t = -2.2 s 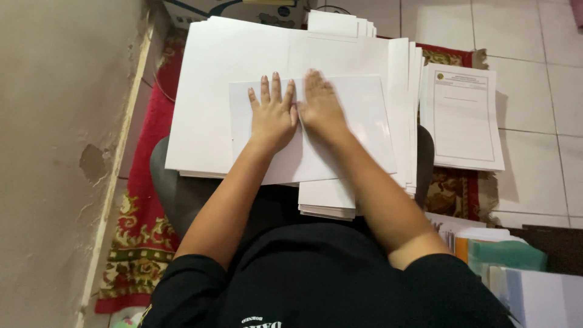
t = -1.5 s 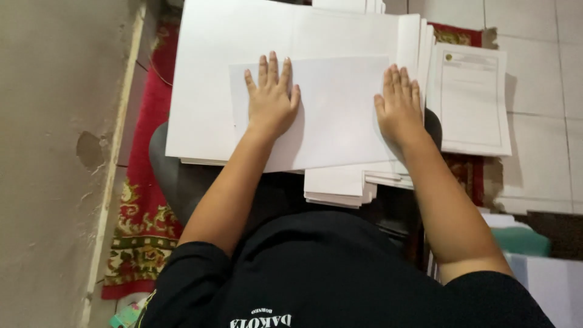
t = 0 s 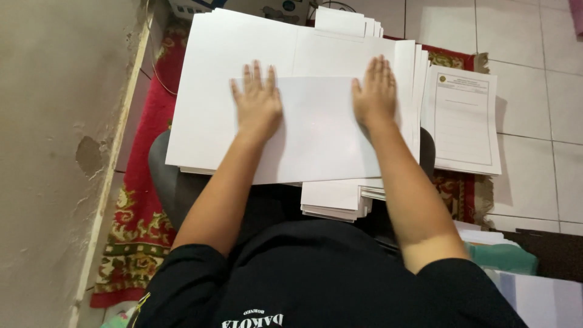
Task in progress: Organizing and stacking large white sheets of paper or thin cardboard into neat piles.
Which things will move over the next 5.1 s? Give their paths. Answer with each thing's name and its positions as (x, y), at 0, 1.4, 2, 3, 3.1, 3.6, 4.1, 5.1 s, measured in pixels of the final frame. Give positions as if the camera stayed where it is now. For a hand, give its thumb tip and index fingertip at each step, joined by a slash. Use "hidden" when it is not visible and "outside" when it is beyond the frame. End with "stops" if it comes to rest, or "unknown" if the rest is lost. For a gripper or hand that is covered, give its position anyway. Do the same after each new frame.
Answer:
left hand: (274, 92)/(271, 68) (262, 100)/(254, 78) (284, 100)/(275, 78) (279, 101)/(270, 80) (279, 100)/(269, 79) (277, 102)/(269, 80) (275, 105)/(269, 83) (276, 103)/(260, 81)
right hand: (353, 82)/(374, 61) (355, 107)/(381, 88) (300, 111)/(317, 84) (324, 102)/(336, 77) (349, 102)/(364, 79) (291, 113)/(300, 83) (303, 139)/(319, 107) (300, 115)/(313, 84)

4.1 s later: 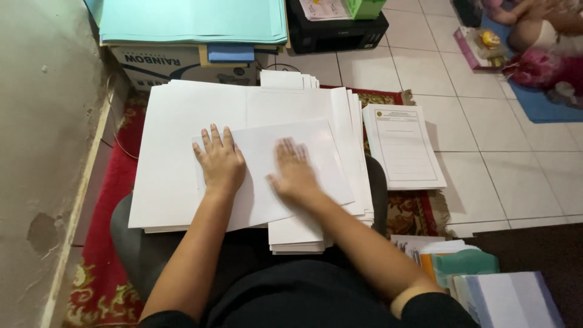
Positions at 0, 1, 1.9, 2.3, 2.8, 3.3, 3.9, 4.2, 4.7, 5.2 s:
left hand: (235, 149)/(227, 130) (236, 147)/(220, 130) (237, 147)/(220, 129) (239, 145)/(226, 125) (212, 185)/(190, 165) (257, 142)/(250, 122) (253, 176)/(238, 154) (240, 152)/(233, 132) (224, 182)/(210, 162) (226, 200)/(210, 179)
right hand: (266, 176)/(277, 146) (259, 155)/(268, 127) (282, 135)/(299, 113) (255, 175)/(266, 146) (315, 160)/(327, 136) (259, 143)/(263, 119) (266, 192)/(274, 159) (262, 148)/(276, 120) (307, 161)/(323, 140) (312, 171)/(328, 150)

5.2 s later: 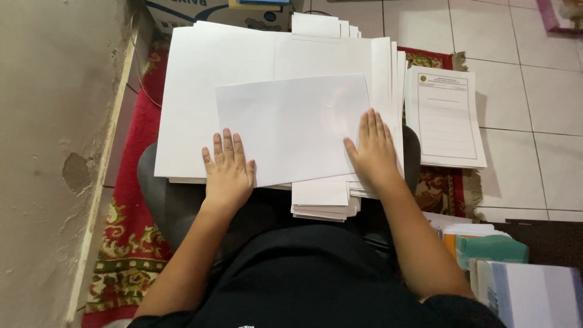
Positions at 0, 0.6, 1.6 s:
white sheet with a printed form on one side: (297, 130) (302, 136) (397, 94)
left hand: (251, 161)/(236, 137) (256, 201)/(246, 149) (356, 182)/(345, 182)
right hand: (345, 139)/(364, 117) (358, 145)/(370, 120) (393, 184)/(398, 185)

